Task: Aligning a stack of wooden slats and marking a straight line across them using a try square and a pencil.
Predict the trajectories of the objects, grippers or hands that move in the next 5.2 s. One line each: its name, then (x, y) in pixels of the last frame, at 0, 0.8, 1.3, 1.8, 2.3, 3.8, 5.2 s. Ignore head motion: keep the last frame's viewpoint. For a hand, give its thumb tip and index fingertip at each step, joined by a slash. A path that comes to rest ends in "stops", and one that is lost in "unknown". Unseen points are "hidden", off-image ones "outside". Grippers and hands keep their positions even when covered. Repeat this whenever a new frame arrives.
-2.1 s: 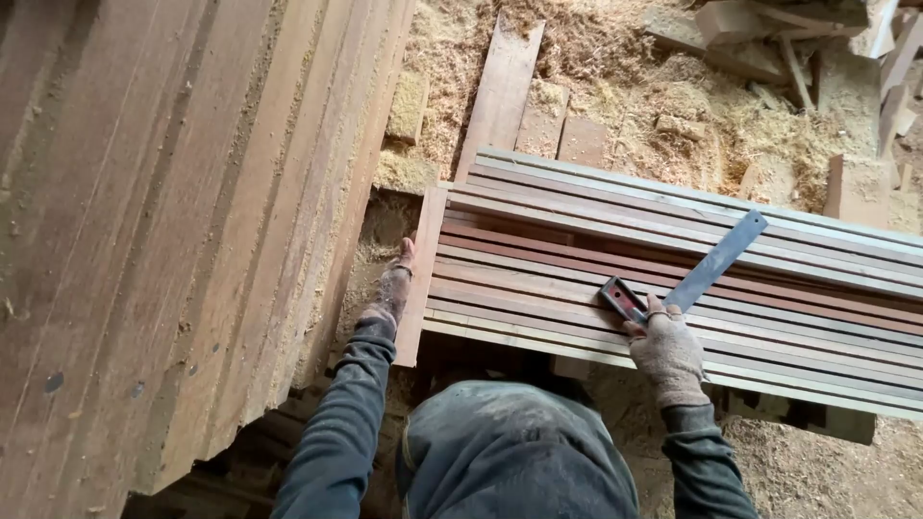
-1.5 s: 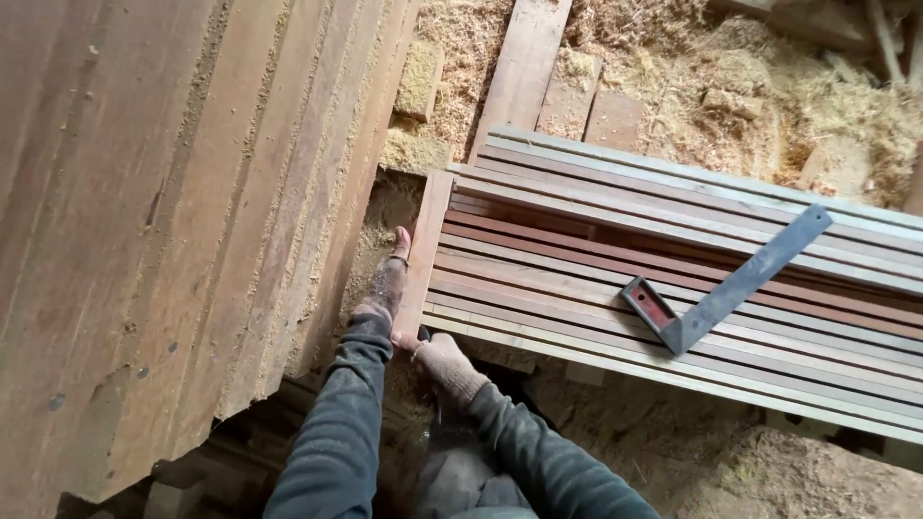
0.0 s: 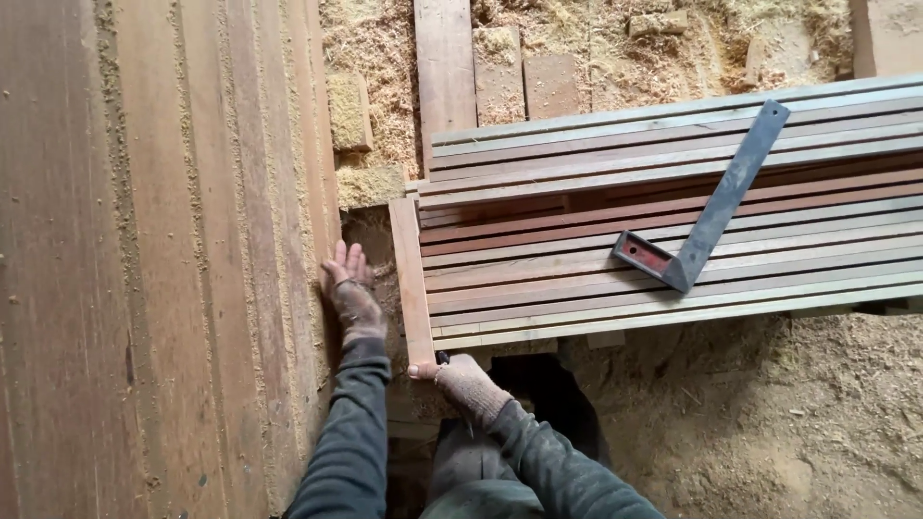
dark pencil: (443, 358) (447, 359) hidden hidden hidden hidden (645, 369)
left hand: (321, 263)/(339, 242) (340, 255)/(374, 239) (378, 242)/(397, 263) (398, 247)/(401, 259) (393, 257)/(413, 271) (394, 258)/(408, 286) (396, 260)/(408, 276)
right hand: (408, 371)/(409, 371) (411, 371)/(419, 378) (496, 318)/(499, 314) (643, 221)/(658, 201) (694, 262)/(708, 252) (673, 237)/(701, 221) (699, 300)/(677, 315)

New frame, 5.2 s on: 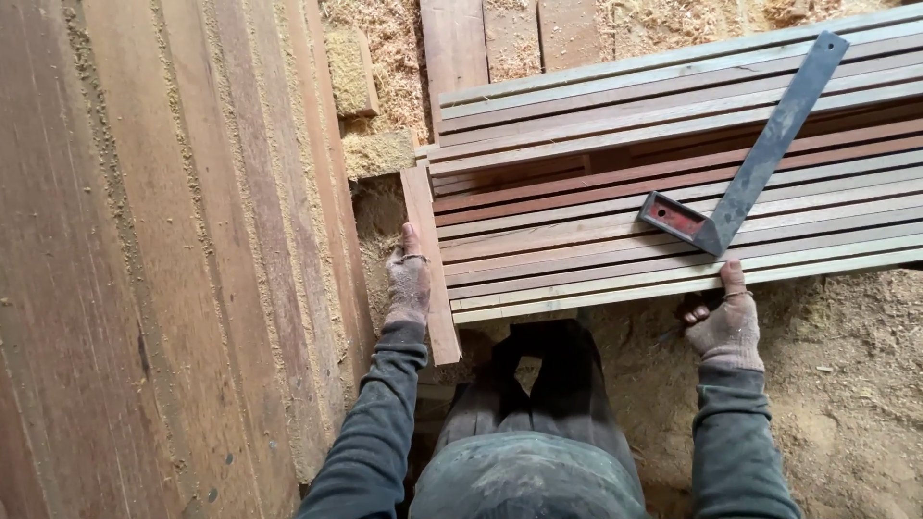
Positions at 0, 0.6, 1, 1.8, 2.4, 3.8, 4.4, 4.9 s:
metal try square with red handle: (753, 176) (753, 176) (778, 176) (618, 247) (582, 254) (437, 295) (439, 297) (463, 310)
dark pencil: (672, 333) hidden hidden hidden (609, 389) (518, 409) (520, 411) (540, 412)
left hand: (410, 226)/(423, 242) (408, 220)/(422, 242) (409, 224)/(420, 240) (408, 224)/(421, 242) (409, 229)/(426, 246) (411, 229)/(425, 239) (412, 227)/(429, 244) (420, 231)/(404, 219)
right hand: (735, 261)/(709, 276) (706, 271)/(729, 276) (690, 222)/(714, 230) (572, 295)/(602, 288) (610, 303)/(622, 320) (503, 330)/(519, 346) (504, 330)/(517, 346) (527, 339)/(535, 349)

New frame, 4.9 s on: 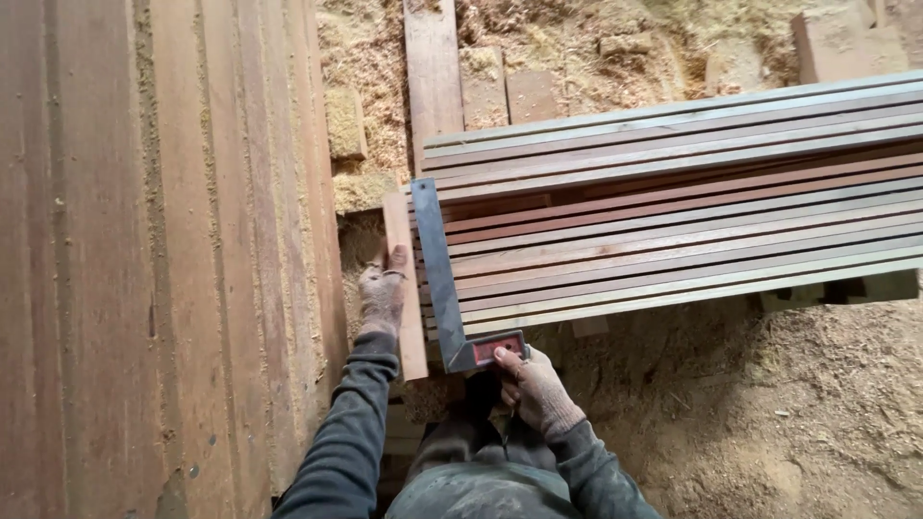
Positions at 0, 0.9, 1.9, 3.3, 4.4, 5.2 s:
metal try square with red handle: (440, 288) (586, 330) (389, 376) (917, 257) (890, 250) (632, 259)
short wooden block: (407, 285) (518, 142) stops
dark pencil: (511, 420) (607, 486) hidden (861, 401) (831, 356) hidden
left hand: (401, 247)/(386, 241) (512, 214)/(501, 188) (416, 456)/(426, 456) (887, 212)/(837, 202) (879, 191)/(833, 204) (609, 342)/(608, 327)
right hand: (498, 350)/(505, 360) (621, 424)/(622, 433) (596, 225)/(609, 201) (871, 354)/(851, 336) (843, 324)/(824, 307) (912, 209)/(891, 199)

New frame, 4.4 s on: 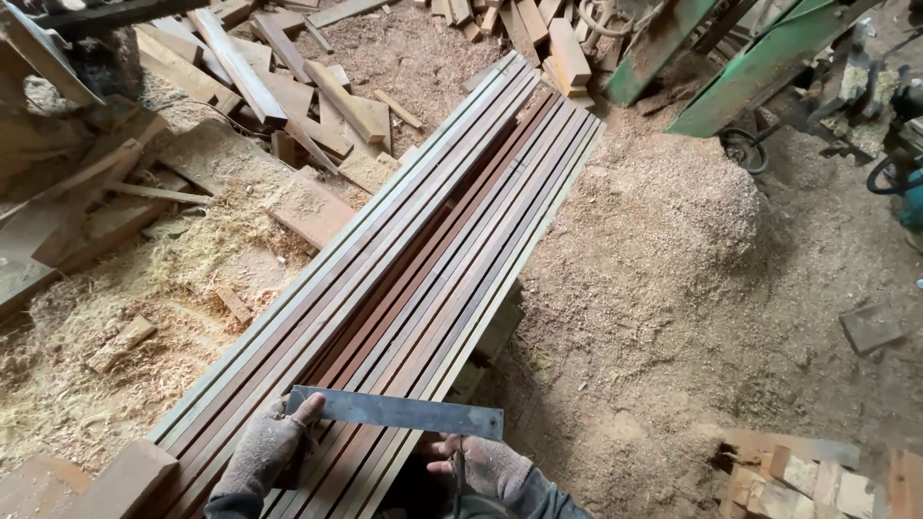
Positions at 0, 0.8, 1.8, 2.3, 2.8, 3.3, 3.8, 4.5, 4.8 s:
metal try square with red handle: (382, 411) outside outside outside outside outside outside outside outside
short wooden block: (118, 487) (118, 487) (104, 390) (99, 355) stops
dark pencil: (459, 476) hidden hidden outside outside outside outside outside outside
left hand: (320, 394)/(316, 411) outside outside outside outside outside outside outside outside
right hand: (441, 447)/(434, 426) (313, 437)/(299, 433) unknown

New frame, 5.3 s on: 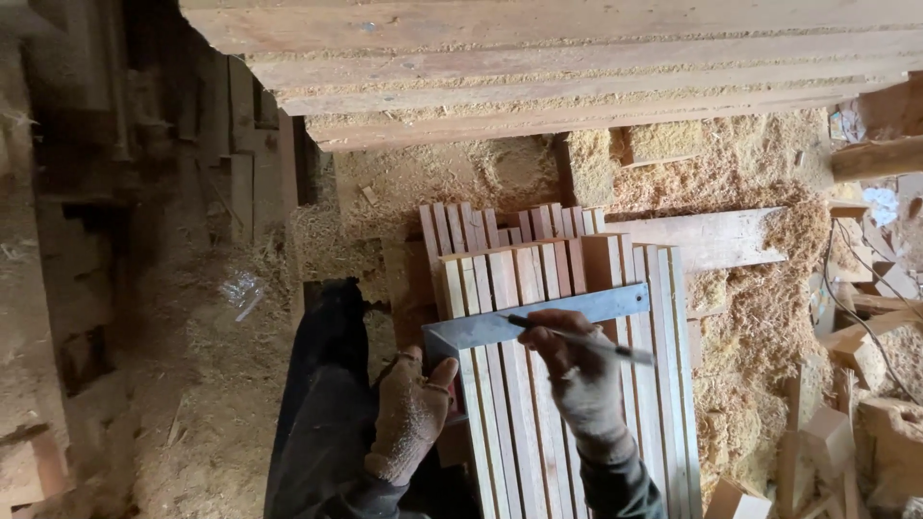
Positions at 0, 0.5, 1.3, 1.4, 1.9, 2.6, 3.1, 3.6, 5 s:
metal try square with red handle: (508, 324) (482, 328) (483, 328) (493, 327) (485, 328) (489, 327) (499, 327) stops
dark pencil: (581, 340) (527, 310) (536, 317) (560, 314) (542, 316) (548, 318) (568, 318) (567, 320) (578, 312)
right hand: (542, 334)/(533, 325) (491, 312)/(482, 310) (504, 316)/(495, 313) (519, 311)/(510, 308) (507, 314)/(497, 313) (510, 316)/(503, 313) (528, 313)/(520, 310) (531, 314)/(523, 309) (541, 307)/(533, 304)

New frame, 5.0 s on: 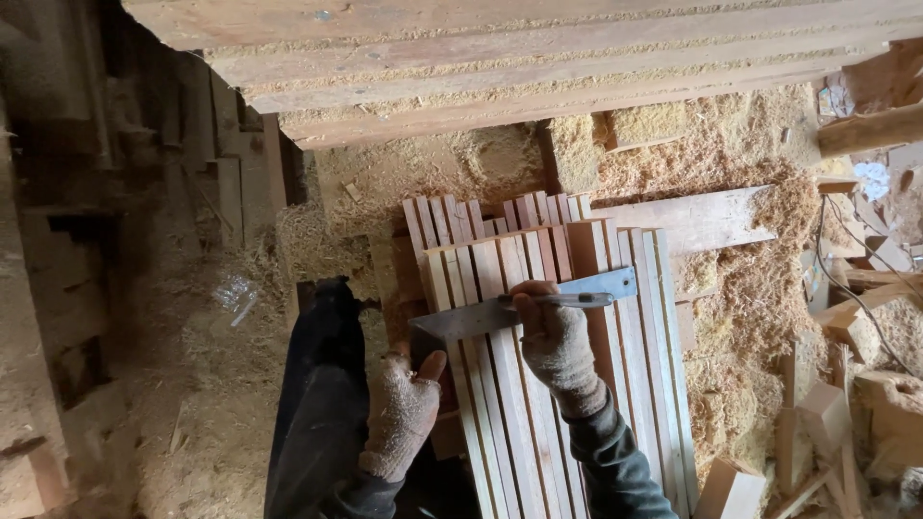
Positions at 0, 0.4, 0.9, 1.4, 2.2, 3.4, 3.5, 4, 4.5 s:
dark pencil: (560, 300) (561, 299) (567, 298) (567, 295) (582, 294) (587, 291) (590, 293) (615, 288) (614, 289)
right hand: (522, 297)/(514, 294) (524, 297)/(515, 295) (530, 296)/(522, 294) (531, 294)/(522, 294) (544, 293)/(534, 294) (548, 292)/(539, 293) (552, 291)/(542, 292) (575, 286)/(564, 283) (574, 288)/(565, 285)

